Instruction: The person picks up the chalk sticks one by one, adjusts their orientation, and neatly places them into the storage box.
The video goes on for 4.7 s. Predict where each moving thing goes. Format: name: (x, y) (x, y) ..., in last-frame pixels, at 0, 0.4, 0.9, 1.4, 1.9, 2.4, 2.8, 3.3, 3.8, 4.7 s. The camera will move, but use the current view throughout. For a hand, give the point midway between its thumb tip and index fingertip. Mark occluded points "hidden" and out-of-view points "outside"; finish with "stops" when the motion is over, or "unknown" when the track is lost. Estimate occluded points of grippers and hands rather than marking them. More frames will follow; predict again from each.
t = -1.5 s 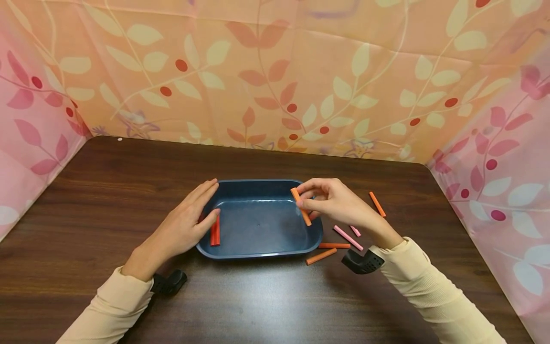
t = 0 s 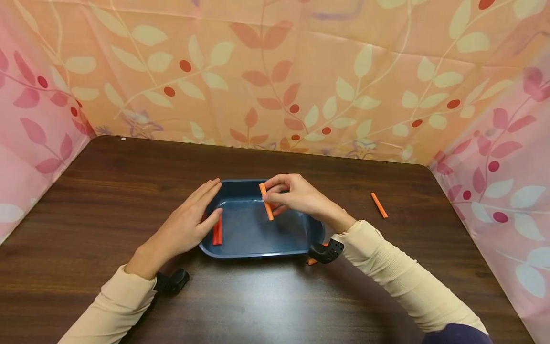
light orange chalk stick: (266, 202) (254, 207) (244, 212) (240, 220) (234, 223) (225, 228) stops
right hand: (261, 194) (248, 200) (239, 206) (236, 214) (232, 215) (234, 211) (249, 206) (271, 206) (289, 209) (317, 234)

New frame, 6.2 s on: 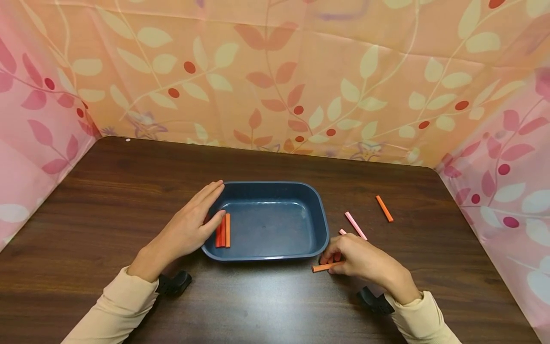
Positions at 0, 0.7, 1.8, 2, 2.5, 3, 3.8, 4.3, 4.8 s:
light orange chalk stick: (327, 267) (326, 274) (306, 222) (301, 218) (283, 212) (267, 215) (253, 218) (246, 220) (241, 224)
right hand: (326, 273) (325, 280) (302, 221) (296, 216) (278, 210) (263, 212) (248, 214) (242, 216) (237, 219)

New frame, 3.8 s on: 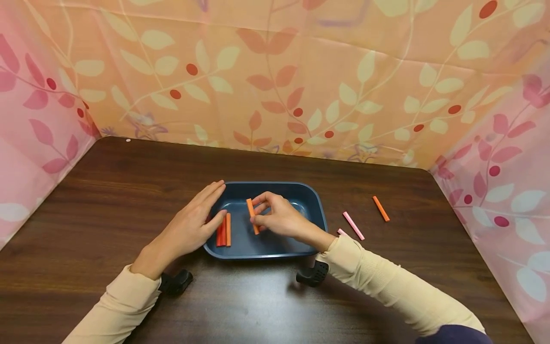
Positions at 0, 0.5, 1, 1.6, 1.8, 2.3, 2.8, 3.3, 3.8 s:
light orange chalk stick: (253, 217) (247, 219) (242, 223) (233, 227) stops
right hand: (249, 213) (243, 216) (238, 218) (236, 218) (237, 219) (255, 214) (280, 212) (299, 216) (324, 226)

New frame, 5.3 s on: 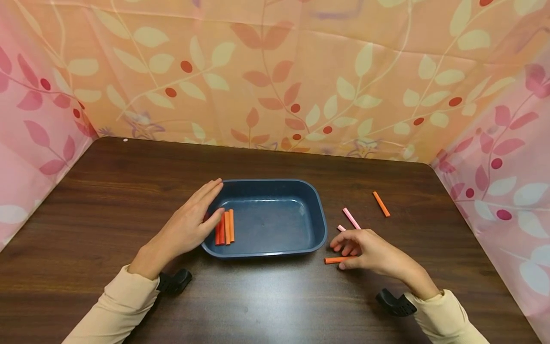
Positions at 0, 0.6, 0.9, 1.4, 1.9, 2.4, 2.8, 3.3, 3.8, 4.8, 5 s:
bright orange chalk stick: (340, 260) (342, 258) (346, 254) (352, 247) (352, 238) (348, 223) (339, 217) (321, 212) (304, 207) (276, 207) (272, 207)
right hand: (334, 260) (334, 260) (337, 259) (345, 251) (345, 240) (344, 224) (334, 217) (314, 211) (298, 207) (269, 205) (266, 204)

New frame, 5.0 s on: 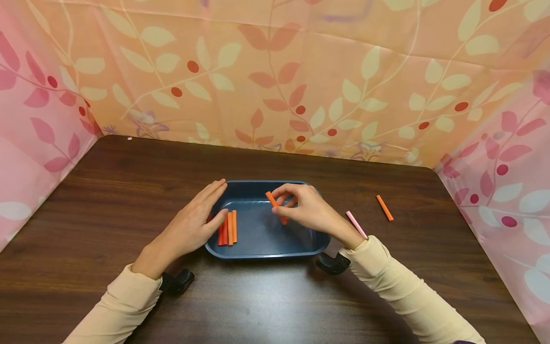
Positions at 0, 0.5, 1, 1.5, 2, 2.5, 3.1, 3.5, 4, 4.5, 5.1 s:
bright orange chalk stick: (277, 208) (267, 210) (260, 216) (249, 223) (240, 226) stops
right hand: (270, 206) (261, 208) (255, 211) (245, 217) (244, 216) (253, 217) (279, 213) (300, 213) (334, 207) (356, 199) (371, 198)

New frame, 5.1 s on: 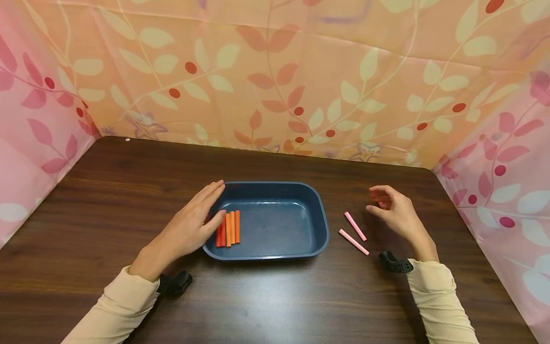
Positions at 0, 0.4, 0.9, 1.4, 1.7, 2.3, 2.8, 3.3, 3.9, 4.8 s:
bright orange chalk stick: (382, 208) (382, 208) (386, 208) (385, 211) (383, 208) (377, 204) (370, 204) (364, 203) (356, 205) (328, 206)
right hand: (370, 199) (376, 202) (384, 205) (381, 208) (379, 205) (373, 201) (367, 201) (361, 200) (352, 202) (325, 203)

